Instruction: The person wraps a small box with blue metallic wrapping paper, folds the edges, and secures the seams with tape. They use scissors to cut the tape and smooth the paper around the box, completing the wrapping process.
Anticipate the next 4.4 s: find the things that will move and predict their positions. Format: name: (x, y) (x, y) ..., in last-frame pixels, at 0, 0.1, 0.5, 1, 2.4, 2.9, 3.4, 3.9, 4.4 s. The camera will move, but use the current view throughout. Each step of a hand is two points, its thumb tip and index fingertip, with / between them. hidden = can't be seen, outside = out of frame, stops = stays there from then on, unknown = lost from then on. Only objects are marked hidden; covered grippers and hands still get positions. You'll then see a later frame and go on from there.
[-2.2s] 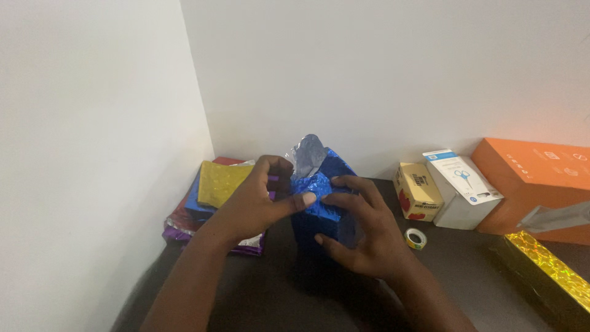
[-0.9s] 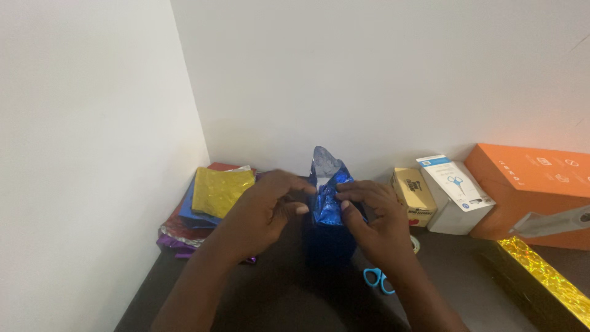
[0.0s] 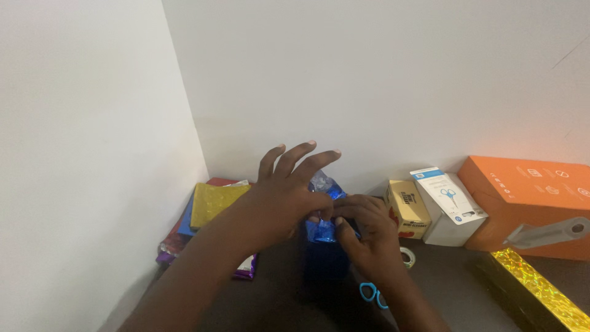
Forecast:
left hand: (311, 216)/(324, 216) (311, 222)/(324, 209) (329, 233)/(327, 179) (330, 226)/(301, 177) (330, 216)/(316, 200) (309, 196)/(309, 178) (324, 212)/(321, 169) (323, 210)/(313, 191) (324, 211)/(315, 196)
right hand: (340, 221)/(332, 218) (340, 221)/(334, 214) (338, 222)/(334, 216) (331, 224)/(333, 219) (324, 241)/(328, 223) (328, 234)/(329, 232) (324, 234)/(326, 227) (326, 237)/(328, 232) (326, 237)/(333, 220)

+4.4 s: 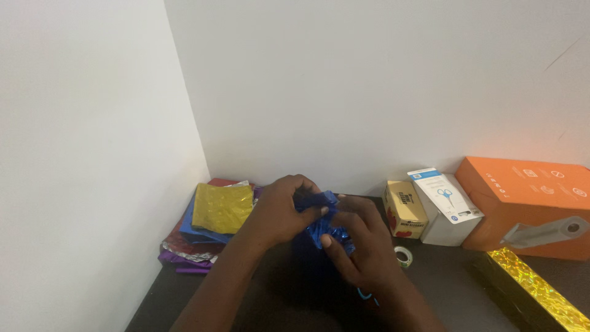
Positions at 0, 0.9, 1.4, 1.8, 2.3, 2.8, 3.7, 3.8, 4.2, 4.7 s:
left hand: (323, 211)/(315, 197) (321, 201)/(321, 173) (327, 211)/(329, 188) (318, 225)/(326, 199) (328, 247)/(324, 196) (309, 231)/(328, 204) (312, 232)/(323, 210) (311, 230)/(324, 212) (318, 237)/(317, 219) (317, 231)/(315, 212)
right hand: (326, 237)/(332, 220) (323, 237)/(326, 225) (323, 236)/(322, 222) (322, 240)/(323, 223) (329, 248)/(338, 202) (323, 245)/(341, 197) (319, 244)/(327, 207) (321, 244)/(326, 209) (319, 243)/(328, 212) (320, 236)/(326, 204)

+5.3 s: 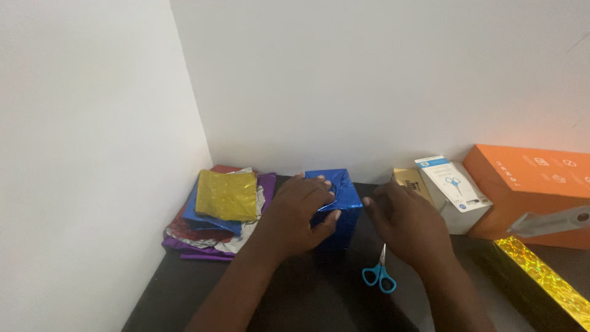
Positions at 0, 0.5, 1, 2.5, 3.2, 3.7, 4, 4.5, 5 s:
small green and yellow tape roll: (405, 242) (397, 242) (397, 233) (358, 154) (354, 162) (350, 166) (352, 165) (344, 169) (340, 171)
left hand: (335, 215)/(332, 196) (337, 215)/(332, 197) (339, 210)/(332, 188) (341, 212)/(334, 186) (335, 214)/(329, 191) (336, 219)/(329, 193) (327, 185)/(322, 165) (331, 173)/(326, 168) (326, 173)/(322, 168)
right hand: (367, 202)/(382, 199) (397, 252)/(409, 254) (398, 239)/(411, 241) (356, 166)/(362, 158) (339, 189)/(357, 166) (342, 191)/(355, 169) (341, 191)/(356, 167) (338, 193)/(350, 173) (334, 191)/(346, 177)

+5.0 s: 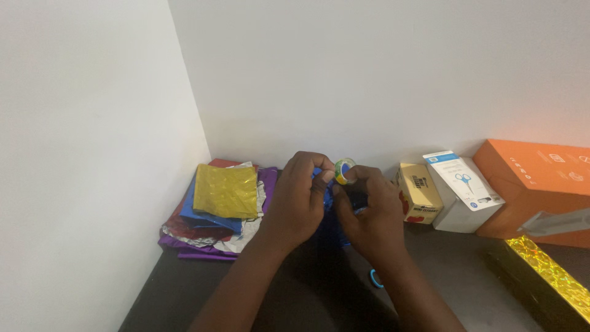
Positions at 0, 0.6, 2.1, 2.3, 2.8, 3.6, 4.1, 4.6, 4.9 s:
box wrapped in blue metallic paper: (331, 205) (331, 204) (342, 202) stops
small green and yellow tape roll: (345, 171) (351, 168) (357, 171) (355, 178) (354, 183) (352, 184) (352, 185) (367, 190) (374, 200)
left hand: (329, 171)/(325, 166) (341, 191)/(321, 152) (337, 198)/(337, 188) (344, 199)/(339, 189) (364, 212)/(334, 164) (365, 209)/(342, 164) (363, 216)/(340, 160) (363, 214)/(343, 163) (362, 211)/(344, 170)
right hand: (337, 190)/(350, 176) (338, 191)/(354, 170) (360, 174)/(368, 158) (359, 180)/(362, 163) (359, 184)/(366, 175) (355, 186)/(358, 175) (354, 188)/(356, 176) (364, 194)/(361, 177) (368, 203)/(359, 185)

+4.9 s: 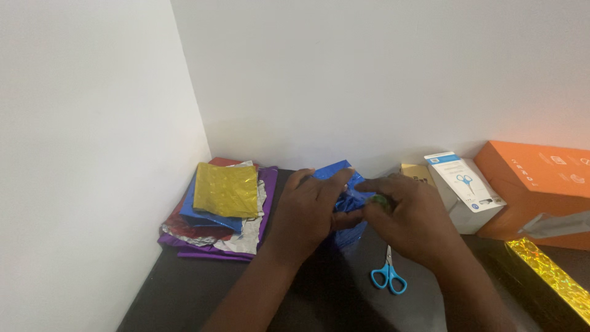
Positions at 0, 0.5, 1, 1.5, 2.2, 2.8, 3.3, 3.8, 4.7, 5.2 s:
box wrapped in blue metallic paper: (347, 201) (344, 198) (345, 195) (347, 194) (346, 194) (342, 187) stops
small green and yellow tape roll: (377, 202) (366, 214) (334, 207) (334, 207) (334, 207) (314, 189) (312, 190) (311, 185) stops
small blue-handled scissors: (388, 272) (388, 272) (388, 272) (388, 272) (388, 272) (388, 272) (360, 275) (345, 230) (353, 196) (350, 196)
left hand: (364, 213)/(347, 170) (361, 221)/(347, 193) (331, 198)/(336, 177) (326, 194)/(328, 179) (320, 179)/(321, 166) (321, 195)/(310, 187) (319, 194)/(309, 188) (316, 192)/(310, 188) (317, 189)/(311, 191) (315, 186)/(310, 190)
right hand: (370, 205)/(361, 186) (368, 215)/(365, 199) (373, 196)/(363, 177) (347, 219)/(348, 165) (346, 218)/(350, 163) (371, 214)/(399, 208) (358, 290)/(369, 269) (350, 246)/(350, 235) (345, 196)/(357, 189) (344, 199)/(355, 188)

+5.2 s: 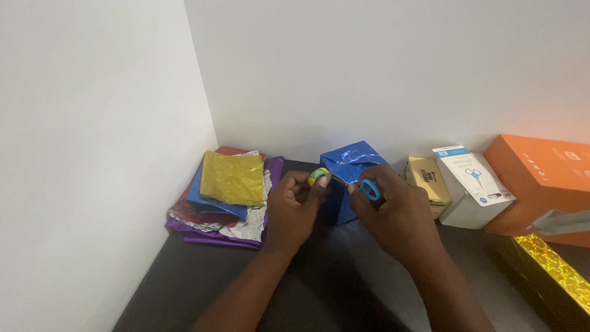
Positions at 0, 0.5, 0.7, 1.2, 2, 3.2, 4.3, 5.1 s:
small green and yellow tape roll: (319, 176) (320, 177) (322, 179) (323, 179) (321, 179) (312, 174) (332, 193) (341, 199)
small blue-handled scissors: (360, 187) (357, 187) (358, 188) (360, 189) (359, 190) (364, 224) (363, 256) (363, 256)
left hand: (324, 178)/(319, 183) (327, 180)/(320, 183) (328, 181)/(320, 185) (331, 187)/(324, 180) (328, 185)/(323, 187) (319, 178)/(317, 176) (333, 202)/(332, 200) (341, 205)/(339, 191)
right hand: (353, 191)/(364, 181) (346, 188)/(360, 180) (348, 190)/(362, 183) (347, 190)/(361, 183) (349, 194)/(359, 188) (357, 235)/(359, 232) (362, 198)/(354, 190) (350, 217)/(354, 199)

